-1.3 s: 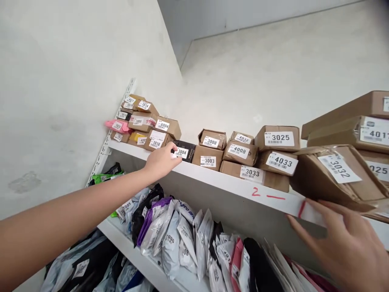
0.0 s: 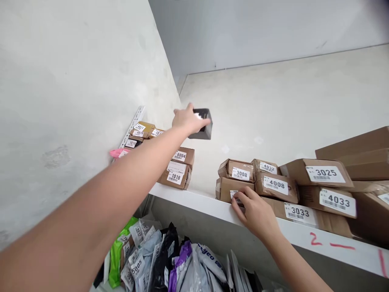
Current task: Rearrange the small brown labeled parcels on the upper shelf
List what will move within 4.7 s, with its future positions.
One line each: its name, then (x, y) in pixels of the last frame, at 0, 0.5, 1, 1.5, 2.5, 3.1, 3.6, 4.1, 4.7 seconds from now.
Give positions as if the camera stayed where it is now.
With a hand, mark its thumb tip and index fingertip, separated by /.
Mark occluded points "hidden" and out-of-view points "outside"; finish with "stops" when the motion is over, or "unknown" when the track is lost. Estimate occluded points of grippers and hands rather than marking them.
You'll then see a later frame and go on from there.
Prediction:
black parcel labeled 3004: (201, 124) (191, 141) (184, 142) stops
brown parcel labeled 3008: (237, 171) (237, 171) (237, 171) (237, 171) (235, 170) (206, 164) (210, 162) (208, 164) (204, 165)
brown parcel labeled 3003: (231, 191) (231, 191) (231, 191) (231, 191) (243, 193) (207, 186) (204, 186) (201, 184) (201, 184)
brown parcel labeled 4008: (276, 187) (276, 187) (276, 187) (276, 187) (276, 187) (276, 187) (254, 183) (254, 181) (260, 182)
left hand: (208, 124)/(194, 113) (200, 144)/(186, 128) (191, 161)/(178, 143) (192, 146)/(175, 134) (252, 192)/(224, 160) (220, 180)/(195, 155) (222, 168)/(211, 157) (224, 170)/(213, 155) (213, 153)/(208, 154)
right hand: (235, 197)/(235, 202) (188, 179)/(203, 166) (180, 171)/(189, 163) (257, 181)/(276, 167) (295, 178)/(320, 165) (287, 167)/(302, 152) (247, 167)/(258, 163) (252, 185)/(262, 173) (257, 178)/(257, 167)

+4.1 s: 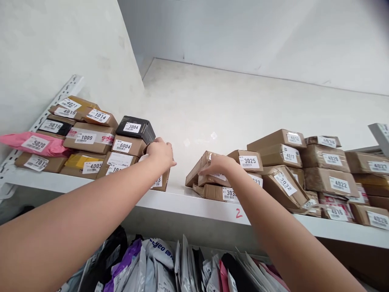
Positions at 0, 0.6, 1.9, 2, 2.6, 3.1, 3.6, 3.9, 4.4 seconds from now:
brown parcel labeled 4008: (204, 170) (207, 170) (159, 136) stops
brown parcel labeled 3025: (247, 161) (247, 161) (247, 161) (237, 161) (240, 159) (243, 158) (215, 136) (209, 132) (202, 129)
brown parcel labeled 4033: (255, 180) (255, 180) (255, 180) (255, 180) (241, 177) (243, 179) (237, 177) (235, 178) (227, 177)
white label roll: hidden (157, 148) (126, 183) (122, 188) hidden hidden (185, 128) (182, 126) (174, 123)
left hand: (178, 161)/(168, 146) (163, 142)/(160, 143) unknown
right hand: (201, 174)/(210, 163) (204, 167)/(206, 157) (209, 144)/(223, 133) (236, 162)/(257, 155) (237, 174)/(248, 158) (238, 184)/(247, 172) (233, 179)/(240, 169) (232, 181)/(240, 168) (223, 181)/(227, 168)

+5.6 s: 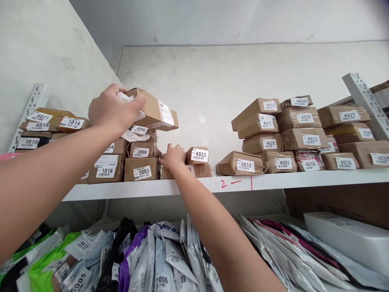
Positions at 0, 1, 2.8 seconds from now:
brown parcel labeled 4032: (167, 161) (170, 152) (167, 158)
brown parcel labeled 3025: (152, 110) (168, 132) (166, 137)
brown parcel labeled 4033: (198, 156) (206, 155) hidden
white label roll: (128, 103) (163, 127) hidden
left hand: (139, 99)/(129, 95) (173, 129)/(163, 123) (178, 142)/(164, 129)
right hand: (159, 159)/(170, 149) (166, 149)/(173, 142) unknown

